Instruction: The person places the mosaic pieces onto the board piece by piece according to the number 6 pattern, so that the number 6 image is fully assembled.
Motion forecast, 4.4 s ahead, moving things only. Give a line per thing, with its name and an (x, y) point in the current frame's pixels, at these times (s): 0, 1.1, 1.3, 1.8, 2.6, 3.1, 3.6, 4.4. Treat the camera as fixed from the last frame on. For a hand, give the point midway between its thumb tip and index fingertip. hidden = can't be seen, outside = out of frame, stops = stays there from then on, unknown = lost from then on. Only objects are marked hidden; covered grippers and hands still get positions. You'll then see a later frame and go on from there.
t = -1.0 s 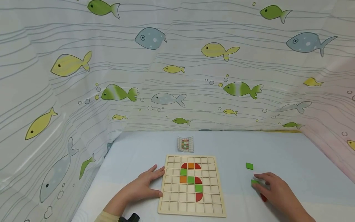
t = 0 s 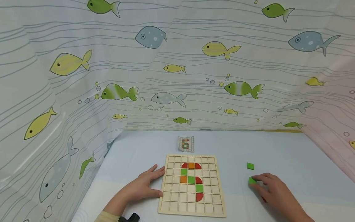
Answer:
green square mosaic tile: (252, 181) (220, 188) (214, 189) (200, 192) (191, 197) stops
right hand: (249, 185) (217, 191) (210, 193) (195, 196) (186, 201) (186, 203) (188, 201) (207, 195)

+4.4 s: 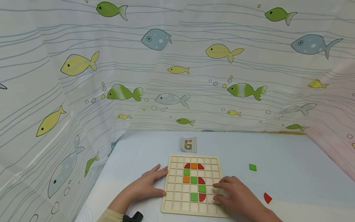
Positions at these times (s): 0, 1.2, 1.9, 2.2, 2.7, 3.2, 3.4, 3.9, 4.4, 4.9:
red quarter-circle mosaic tile: (267, 198) hidden (267, 196) (267, 195) (266, 195) (259, 192) (253, 191) (240, 188) (223, 187) (207, 190)
right hand: (210, 195) (247, 190) (262, 197) (262, 199) (263, 199) (256, 196) (249, 196) (236, 192) (218, 191) (203, 193)

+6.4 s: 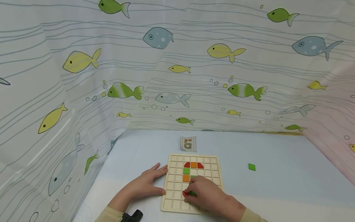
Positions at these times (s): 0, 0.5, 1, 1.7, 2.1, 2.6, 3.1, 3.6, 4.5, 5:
green square mosaic tile: (252, 167) (252, 167) (252, 167) (252, 167) (252, 167) (253, 167) (253, 167) (252, 169) (249, 181) (237, 181)
right hand: (181, 199) (185, 197) (206, 186) (232, 176) (243, 170) (248, 167) (251, 168) (249, 171) (246, 183) (234, 183)

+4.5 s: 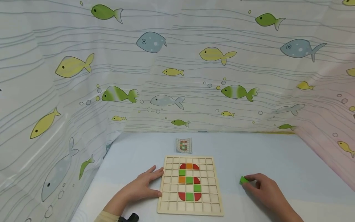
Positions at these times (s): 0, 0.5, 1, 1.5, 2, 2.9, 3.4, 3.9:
green square mosaic tile: (243, 180) (231, 181) (221, 183) (205, 187) (192, 185) (182, 187) stops
right hand: (241, 182) (229, 183) (218, 187) (201, 190) (188, 188) (178, 190) (177, 190) (180, 185)

